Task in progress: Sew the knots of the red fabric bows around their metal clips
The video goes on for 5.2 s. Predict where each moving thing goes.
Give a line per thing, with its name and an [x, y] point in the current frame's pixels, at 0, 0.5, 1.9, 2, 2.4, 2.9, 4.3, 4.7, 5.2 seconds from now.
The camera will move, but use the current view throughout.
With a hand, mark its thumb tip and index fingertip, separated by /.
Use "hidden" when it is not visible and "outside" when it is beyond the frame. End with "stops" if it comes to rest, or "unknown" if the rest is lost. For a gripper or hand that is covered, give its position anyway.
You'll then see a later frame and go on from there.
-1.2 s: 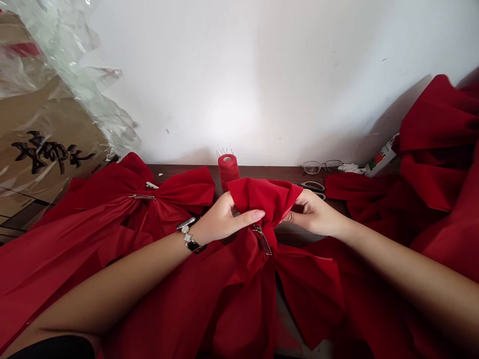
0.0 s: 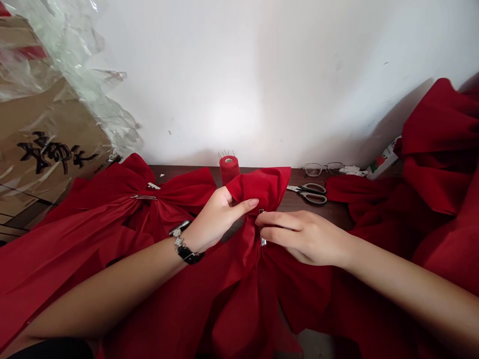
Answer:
red fabric bow with metal clip: [262, 237] [265, 232] [269, 241] [269, 241] [266, 251] [264, 262] [263, 253] stops
left hand: [263, 200]/[264, 193] [257, 197]/[260, 194] [262, 203]/[274, 195] [262, 201]/[275, 194] [269, 215]/[273, 211] [272, 224]/[257, 228] [271, 215]/[268, 220] [274, 218]/[267, 219] [274, 216]/[272, 218]
right hand: [278, 234]/[263, 241] [291, 219]/[287, 225] [285, 205]/[291, 214] [281, 209]/[289, 216] [279, 230]/[275, 227] [274, 229]/[266, 231] [278, 224]/[276, 233] [275, 232]/[277, 237] [277, 236]/[275, 232]

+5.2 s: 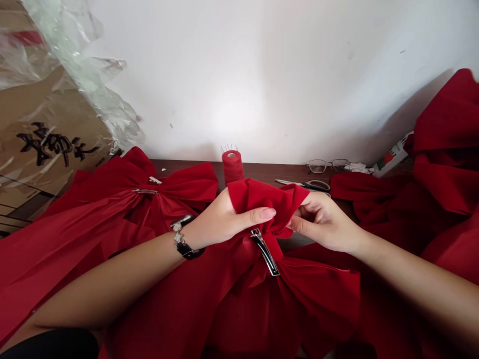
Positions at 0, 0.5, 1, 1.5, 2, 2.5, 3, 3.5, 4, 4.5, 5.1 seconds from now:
red fabric bow with metal clip: [266, 253] [269, 255] [270, 254] [270, 255] [268, 253] [270, 253] [271, 253] [269, 252] [270, 252] [267, 240] [265, 238]
left hand: [278, 212]/[276, 214] [279, 214]/[277, 216] [280, 214]/[274, 217] [282, 215]/[277, 213] [280, 212]/[272, 211] [281, 210]/[276, 208] [280, 210]/[276, 208] [280, 209]/[275, 206] [280, 209]/[275, 205] [257, 219]/[266, 208] [283, 249]/[278, 210]
right hand: [280, 233]/[279, 228] [283, 236]/[274, 230] [279, 232]/[283, 230] [278, 232]/[290, 234] [280, 234]/[284, 229] [282, 232]/[284, 228] [280, 234]/[288, 230] [283, 229]/[284, 225] [279, 235]/[285, 231] [281, 210]/[286, 217] [282, 224]/[291, 218]

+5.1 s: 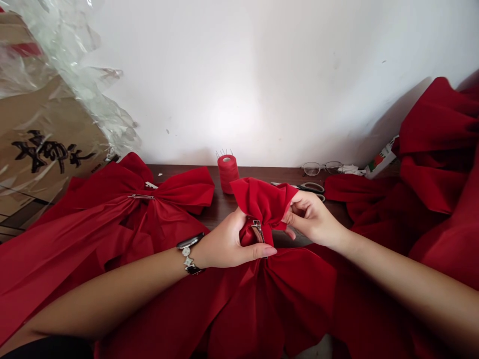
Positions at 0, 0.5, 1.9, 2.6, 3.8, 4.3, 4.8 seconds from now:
red fabric bow with metal clip: [260, 241] [261, 239] [255, 232] [256, 234] [257, 232] [255, 221] [255, 222]
left hand: [277, 251]/[273, 213] [272, 248]/[271, 211] [258, 227]/[263, 208] [262, 236]/[264, 203] [266, 233]/[260, 199] [260, 207]/[264, 214] [261, 213]/[258, 220]
right hand: [276, 227]/[284, 221] [275, 228]/[285, 226] [271, 223]/[277, 221] [270, 224]/[278, 225] [270, 217]/[273, 223] [273, 215]/[264, 210] [270, 211]/[259, 209]

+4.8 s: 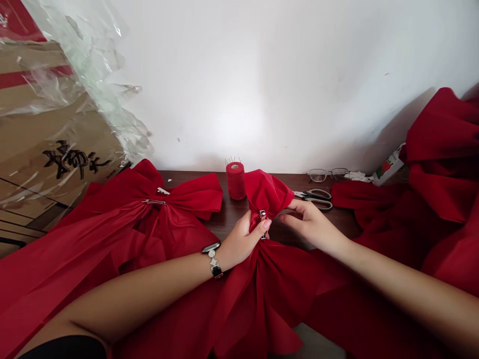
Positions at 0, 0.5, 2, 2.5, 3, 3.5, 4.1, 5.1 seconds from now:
red fabric bow with metal clip: [263, 227] [266, 228] [272, 232] [274, 234] [262, 230] [261, 237] [263, 239] [265, 240]
sewing needle with red thread: hidden hidden hidden hidden hidden [277, 234] [267, 230] [269, 231]
left hand: [269, 219]/[266, 226] [276, 222]/[270, 233] [282, 230]/[278, 225] [283, 231]/[280, 235] [268, 224]/[270, 236] [260, 224]/[266, 245] [261, 225]/[264, 245] [265, 229]/[261, 244]
right hand: [278, 217]/[267, 214] [282, 219]/[274, 224] unknown

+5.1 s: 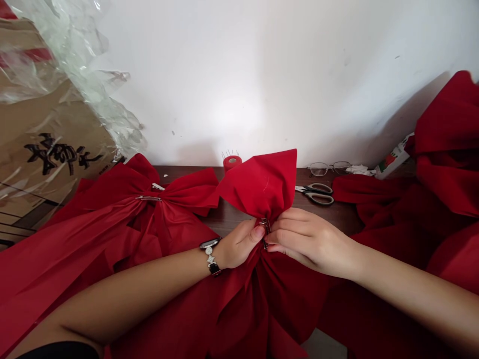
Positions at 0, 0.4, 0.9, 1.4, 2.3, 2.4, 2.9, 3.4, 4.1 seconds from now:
left hand: [265, 226]/[260, 241] [267, 229]/[259, 242] [267, 227]/[265, 240] [268, 229]/[261, 241] [272, 230]/[263, 240] [271, 232]/[263, 241] [267, 224]/[268, 239] [255, 215]/[267, 240] [264, 236]/[269, 250]
right hand: [272, 250]/[271, 248] [272, 245]/[273, 246] [274, 254]/[275, 252] [276, 259]/[275, 257] [270, 253]/[272, 253] [271, 252]/[272, 251] [284, 236]/[287, 228] [290, 211]/[281, 207] [278, 220]/[285, 228]

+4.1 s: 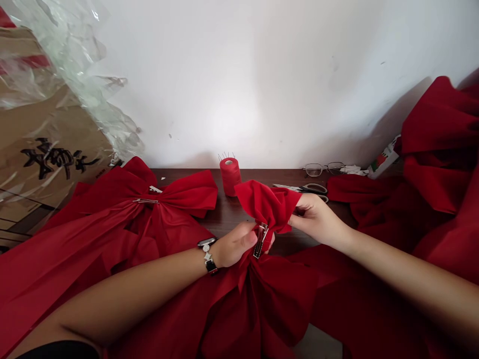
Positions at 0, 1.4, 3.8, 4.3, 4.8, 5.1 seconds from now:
red fabric bow with metal clip: [261, 242] [260, 244] [260, 229] [260, 231] stops
left hand: [259, 235]/[265, 249] [273, 244]/[267, 245] [265, 225]/[268, 230] [266, 227]/[267, 234] [268, 232]/[271, 240] [264, 230]/[268, 236]
right hand: [272, 219]/[280, 228] [276, 237]/[264, 229] unknown

